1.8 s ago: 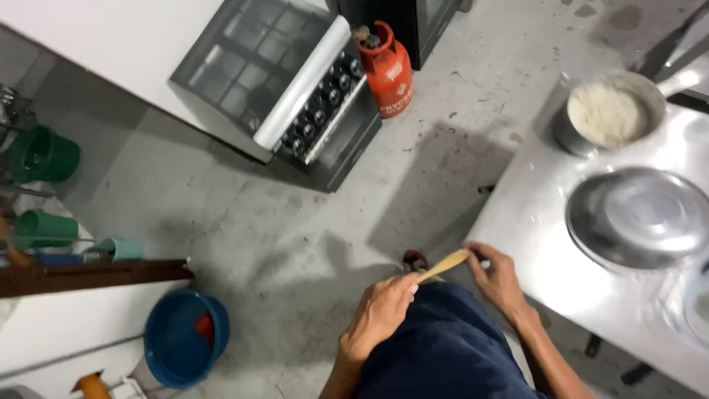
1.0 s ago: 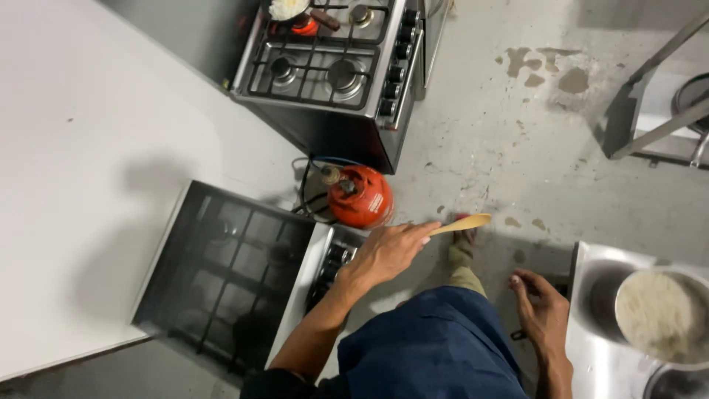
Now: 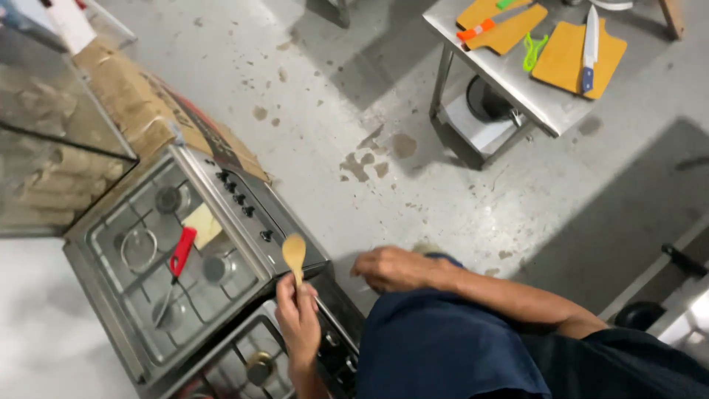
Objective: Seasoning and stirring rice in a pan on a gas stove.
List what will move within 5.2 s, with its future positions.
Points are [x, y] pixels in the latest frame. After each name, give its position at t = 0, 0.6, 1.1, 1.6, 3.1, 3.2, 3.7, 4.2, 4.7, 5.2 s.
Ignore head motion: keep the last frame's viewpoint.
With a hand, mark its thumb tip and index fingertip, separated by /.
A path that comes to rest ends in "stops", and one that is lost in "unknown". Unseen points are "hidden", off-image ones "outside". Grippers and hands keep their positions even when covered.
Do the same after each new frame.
wooden spoon: [296, 266] [439, 73] outside outside outside outside outside outside outside [578, 63]
dark sauce bottle: hidden hidden hidden hidden outside outside outside outside outside [562, 61]
yellow bottle cap: hidden hidden hidden hidden outside outside outside outside outside [595, 52]
left hand: [302, 284]/[303, 276] [434, 100]/[432, 86] outside outside outside outside outside outside outside [574, 43]/[546, 85]
right hand: [371, 280]/[354, 275] [462, 56]/[458, 20] outside outside outside outside outside outside outside [596, 33]/[583, 68]

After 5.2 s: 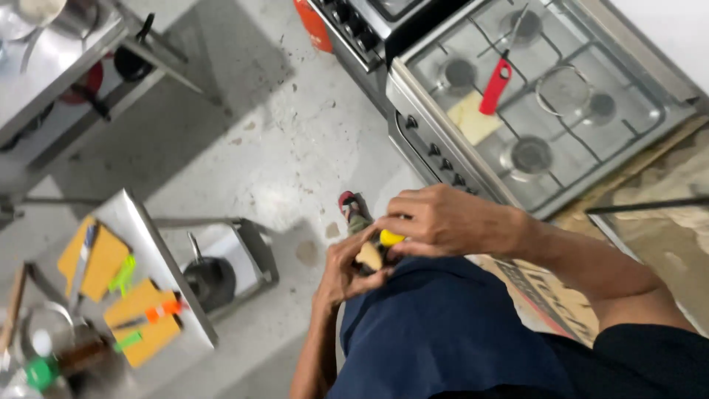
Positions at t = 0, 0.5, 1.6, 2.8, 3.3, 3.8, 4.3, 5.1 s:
wooden spoon: [368, 257] [368, 147] outside outside outside outside outside outside
dark sauce bottle: [382, 248] [376, 150] [506, 2] outside outside outside outside outside
yellow bottle cap: [391, 236] [410, 129] [483, 69] stops
left hand: [386, 267]/[376, 223] [364, 168]/[385, 125] [498, 16]/outside outside outside outside outside outside
right hand: [400, 255]/[381, 229] [416, 141]/[395, 120] [494, 23]/[515, 11] outside outside outside outside outside

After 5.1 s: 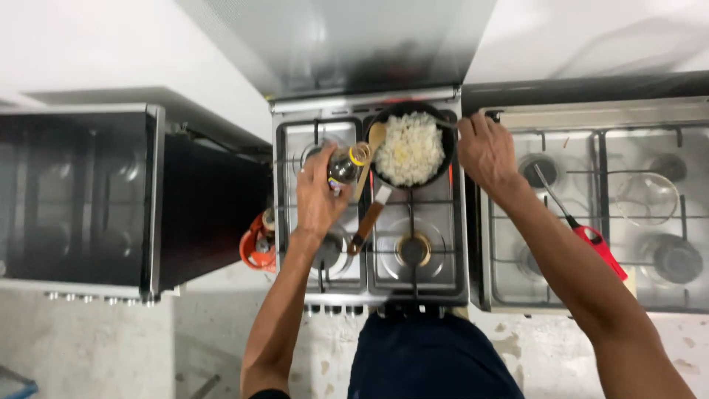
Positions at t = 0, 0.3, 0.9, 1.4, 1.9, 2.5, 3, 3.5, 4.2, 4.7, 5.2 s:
dark sauce bottle: [341, 166] [342, 140] [350, 131] [351, 131] [351, 131] [353, 130] [354, 131] [354, 132] [356, 131] [348, 128] [333, 151]
metal spoon: [443, 123] [435, 131] [431, 126] [429, 126] [430, 126] [430, 129] [429, 131] [430, 132] [429, 133] [431, 134] [427, 148]
left hand: [344, 184]/[332, 144] [341, 156]/[337, 116] [339, 147]/[351, 107] [336, 146]/[354, 106] [336, 144]/[355, 107] [333, 136]/[355, 107] [336, 133]/[356, 108] [337, 132]/[357, 108] [340, 132]/[358, 108] [341, 146]/[343, 106] [340, 164]/[324, 126]
right hand: [466, 135]/[464, 129] [455, 129]/[468, 128] [452, 123]/[467, 119] [452, 124]/[465, 121] [451, 124]/[464, 120] [450, 128]/[464, 122] [449, 128]/[463, 122] [448, 129]/[463, 122] [450, 129]/[463, 121] [453, 128]/[466, 124] [445, 143]/[456, 141]

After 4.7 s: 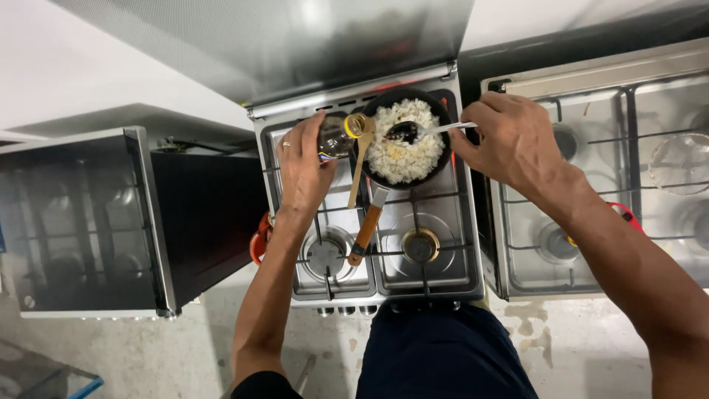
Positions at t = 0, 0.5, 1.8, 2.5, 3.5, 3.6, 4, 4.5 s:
dark sauce bottle: [331, 136] [320, 165] [320, 185] [393, 259] [530, 282] [530, 282] [555, 283] [620, 210]
yellow bottle cap: [572, 241] [572, 241] [572, 241] [577, 240] [658, 363] [635, 344] [674, 366] outside
metal spoon: [429, 131] [427, 142] [443, 124] [432, 141] [432, 141] [432, 141] [432, 141] hidden
left hand: [327, 155]/[321, 115] [327, 179]/[302, 143] [324, 203]/[296, 167] [441, 274]/[416, 246] [569, 333]/[584, 294] [568, 332]/[583, 294] [587, 333]/[608, 294] [648, 273]/[642, 233]
right hand: [455, 129]/[470, 123] [446, 142]/[460, 138] [469, 145]/[466, 140] [556, 242]/[556, 220] [619, 358]/[621, 323] [602, 343]/[625, 315] [636, 359]/[640, 321] [679, 262]/[696, 258]

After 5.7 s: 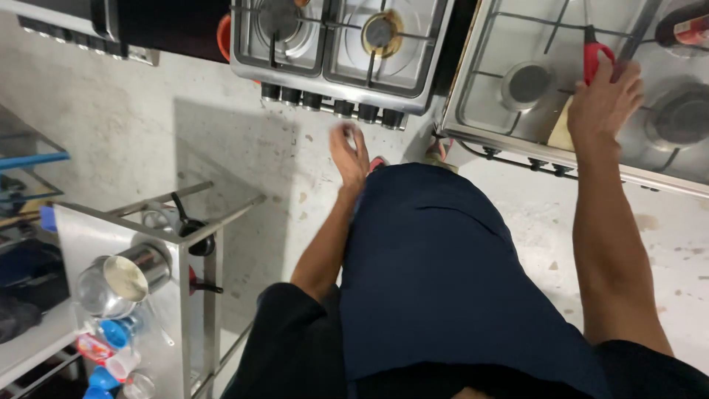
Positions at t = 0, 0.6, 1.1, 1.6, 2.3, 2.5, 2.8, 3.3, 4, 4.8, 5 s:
red long-nosed gas lighter: [597, 58] [439, 205] [444, 186] [442, 165] [448, 149] [454, 158] [525, 105] outside stops
black stove knob: [392, 119] [392, 119] [409, 135] [408, 141] [386, 101] stops
left hand: [359, 129]/[354, 126] [423, 159]/[419, 156] [430, 139]/[423, 131] [412, 140]/[426, 146] [379, 179]/[392, 187] [338, 150]/[342, 150] [306, 104]/[310, 110] [366, 124]/[357, 118] outside [297, 25]/[285, 14] [296, 63]/[286, 52]
right hand: [579, 90]/[602, 64] [454, 221]/[468, 201] [469, 202]/[480, 183] [469, 169]/[473, 154] [474, 169]/[481, 148] [479, 184]/[503, 159] [542, 129]/[578, 117] [482, 110]/[506, 85] [454, 111]/[482, 87] [461, 99]/[490, 79] [460, 96]/[488, 74]

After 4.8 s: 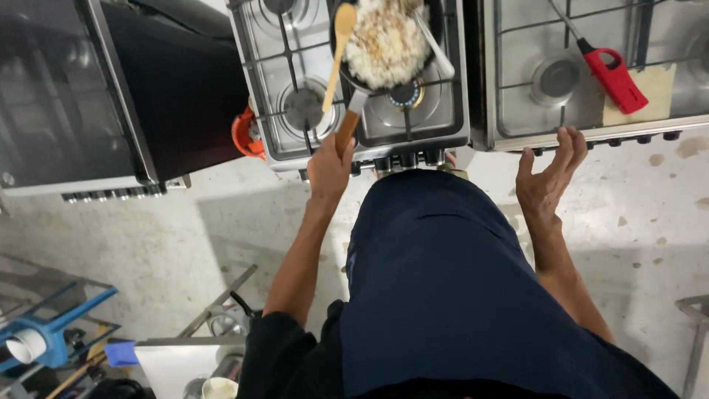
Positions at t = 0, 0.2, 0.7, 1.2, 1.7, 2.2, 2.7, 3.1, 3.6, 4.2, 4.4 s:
wooden spoon: [338, 53] [338, 53] [338, 53] [382, 112] [377, 134] [404, 125] [394, 119] [399, 97] [419, 141] [410, 135] [403, 140]
metal spoon: [432, 42] [432, 42] [446, 108] [456, 123] [447, 121] [419, 137] [391, 150] [378, 159] [385, 146] [373, 138] [369, 138]
black frying pan of rice with wooden handle: [384, 42] [398, 73] [400, 94] stops
left hand: [351, 142]/[336, 136] [358, 172]/[345, 165] [361, 171]/[332, 151] [368, 130]/[365, 119] [391, 158]/[391, 150] [415, 156]/[411, 140] [420, 160]/[384, 125] [391, 162]/[375, 131] [387, 139]/[378, 156] [370, 134]/[364, 151] [368, 134]/[363, 149]
right hand: [528, 152]/[559, 132] [525, 150]/[555, 129] [459, 144]/[481, 121] [482, 142]/[486, 138] [465, 143]/[467, 138] [419, 160]/[416, 158] [398, 136]/[420, 133] [436, 118]/[443, 112] [468, 160]/[464, 146] [445, 140]/[437, 122] [450, 145]/[442, 127]

